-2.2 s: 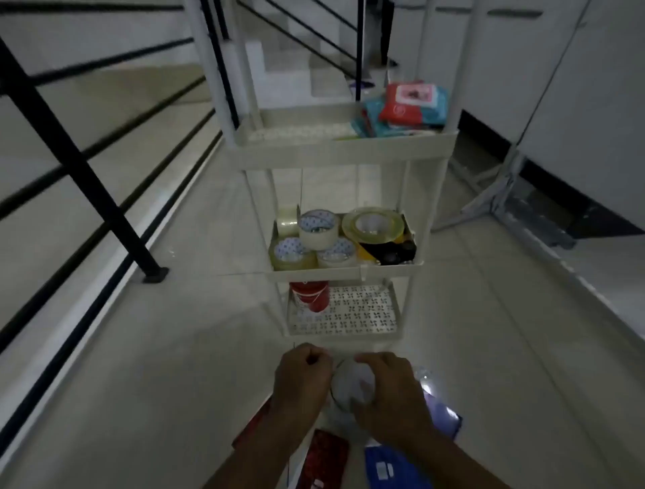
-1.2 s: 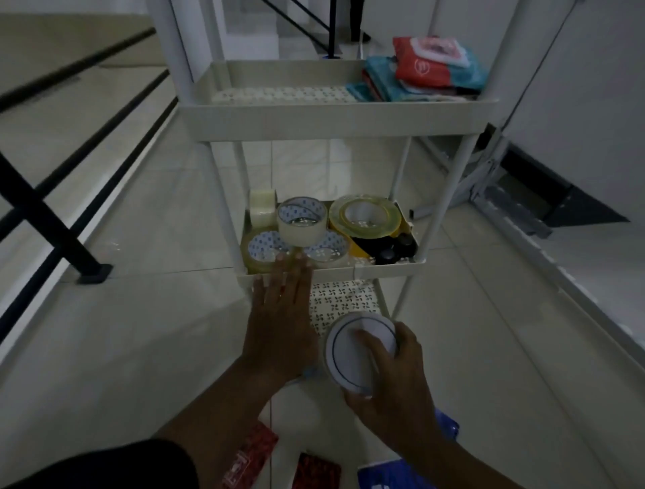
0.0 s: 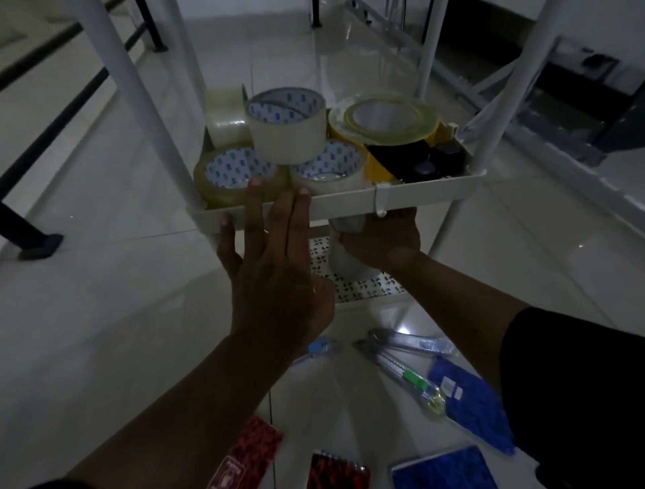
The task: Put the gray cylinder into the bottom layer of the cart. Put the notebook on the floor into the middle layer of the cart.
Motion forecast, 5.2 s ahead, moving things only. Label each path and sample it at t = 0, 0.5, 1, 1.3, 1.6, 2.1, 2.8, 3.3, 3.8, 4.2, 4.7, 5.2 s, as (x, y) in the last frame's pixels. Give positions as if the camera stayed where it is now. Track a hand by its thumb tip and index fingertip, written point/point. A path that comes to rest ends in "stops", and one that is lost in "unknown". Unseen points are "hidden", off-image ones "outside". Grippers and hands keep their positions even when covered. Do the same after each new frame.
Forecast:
gray cylindrical container: (350, 247) (357, 246) (369, 249) stops
red patterned notebook: (338, 474) (338, 474) (338, 474) (338, 474) outside outside outside (319, 464) hidden hidden hidden hidden
blue notebook: (443, 472) (443, 472) (443, 472) (443, 472) outside outside outside outside hidden hidden outside outside
left hand: (315, 281)/(297, 195) (321, 282)/(296, 196) (328, 289)/(298, 193) (331, 439)/(331, 427) outside/(334, 476) outside/(334, 451) outside outside unknown
right hand: (340, 233)/(360, 220) (359, 239)/(373, 204) (398, 462)/(388, 448) outside outside/(434, 483) outside/(427, 453) outside/(433, 488) outside unknown

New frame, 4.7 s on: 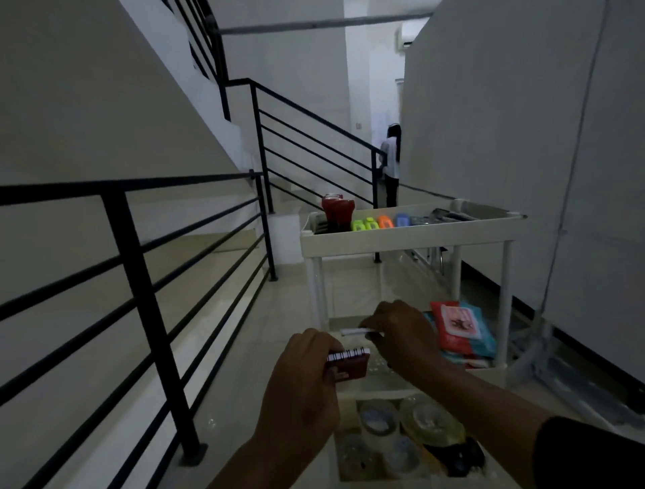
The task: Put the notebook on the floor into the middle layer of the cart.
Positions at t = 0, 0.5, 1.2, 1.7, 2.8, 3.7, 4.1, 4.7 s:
red patterned notebook: (348, 364) (334, 358) (359, 335) (374, 312) (346, 331) (359, 332) stops
left hand: (331, 367)/(343, 356) (317, 357)/(328, 351) (349, 332)/(352, 325) (355, 323)/(359, 294) (330, 359)/(338, 337) outside outside outside
right hand: (369, 328)/(361, 325) (360, 325)/(349, 327) (381, 322)/(353, 302) (388, 313)/(378, 307) (354, 334)/(356, 333) outside outside outside

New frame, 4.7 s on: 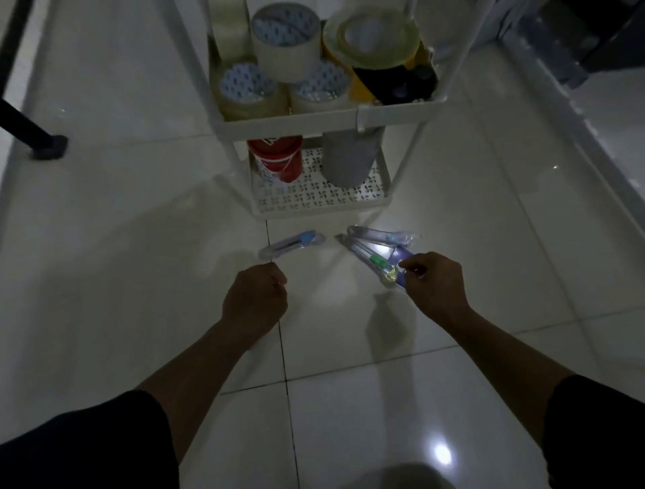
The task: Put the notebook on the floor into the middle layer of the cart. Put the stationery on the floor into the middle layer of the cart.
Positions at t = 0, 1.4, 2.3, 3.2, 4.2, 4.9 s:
red patterned notebook: hidden (291, 280) hidden hidden outside outside
left hand: (277, 290)/(284, 285) (279, 305)/(277, 273) unknown
right hand: (412, 271)/(401, 264) (414, 287)/(413, 272) unknown

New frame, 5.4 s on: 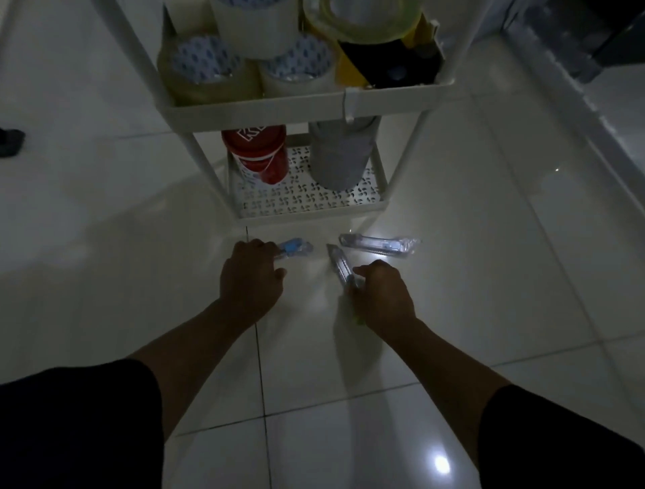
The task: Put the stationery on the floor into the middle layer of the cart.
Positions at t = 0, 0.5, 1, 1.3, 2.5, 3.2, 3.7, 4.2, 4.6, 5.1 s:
blue utility knife: (286, 249) (291, 249) (297, 338) (265, 313) hidden hidden hidden hidden hidden hidden
green utility knife: (346, 274) (340, 267) (337, 315) (333, 294) hidden outside outside stops
gray utility knife in clear wrapper: (379, 243) (379, 243) (379, 243) (379, 243) (379, 243) (379, 243) (379, 243) (379, 243) (379, 243) (362, 242)
left hand: (282, 269)/(276, 250) (273, 263)/(276, 255) (286, 342)/(278, 339) (264, 326)/(250, 322) unknown
right hand: (352, 284)/(352, 285) (351, 286)/(351, 270) (355, 332)/(352, 317) (344, 328)/(356, 314) unknown

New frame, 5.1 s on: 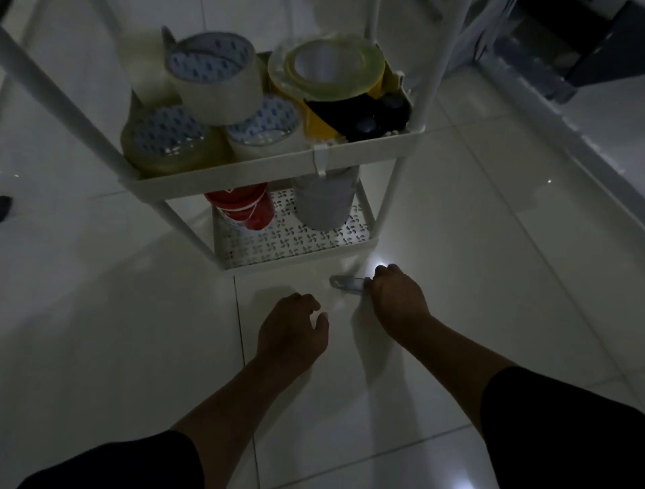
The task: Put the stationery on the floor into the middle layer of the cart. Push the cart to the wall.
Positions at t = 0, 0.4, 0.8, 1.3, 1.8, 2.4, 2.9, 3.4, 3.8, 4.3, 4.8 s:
gray utility knife in clear wrapper: (354, 284) (351, 289) (343, 334) (287, 76) hidden outside outside outside stops
left hand: (325, 311)/(320, 305) (327, 311)/(320, 302) (314, 324)/(298, 300) unknown
right hand: (380, 294)/(368, 287) (365, 292)/(368, 290) (367, 350)/(365, 355) (333, 130)/(307, 120) unknown

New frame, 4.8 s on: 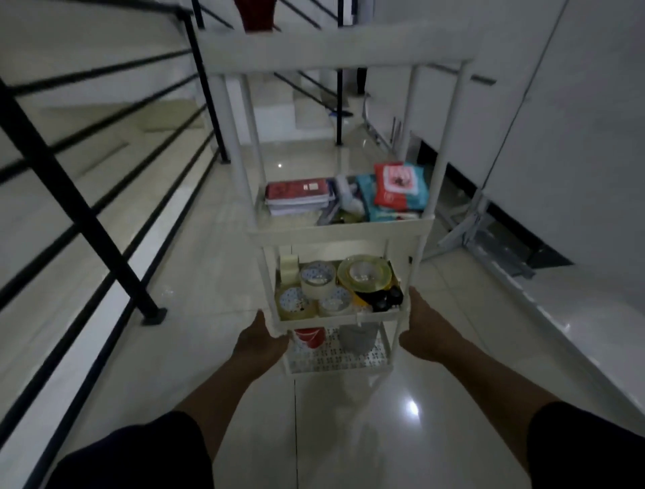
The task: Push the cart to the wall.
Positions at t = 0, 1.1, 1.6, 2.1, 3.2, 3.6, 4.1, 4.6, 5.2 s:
white tiered cart: (341, 227) (341, 227) (341, 227) (341, 227) (339, 225) (342, 240) (371, 234) (398, 224) (395, 226)

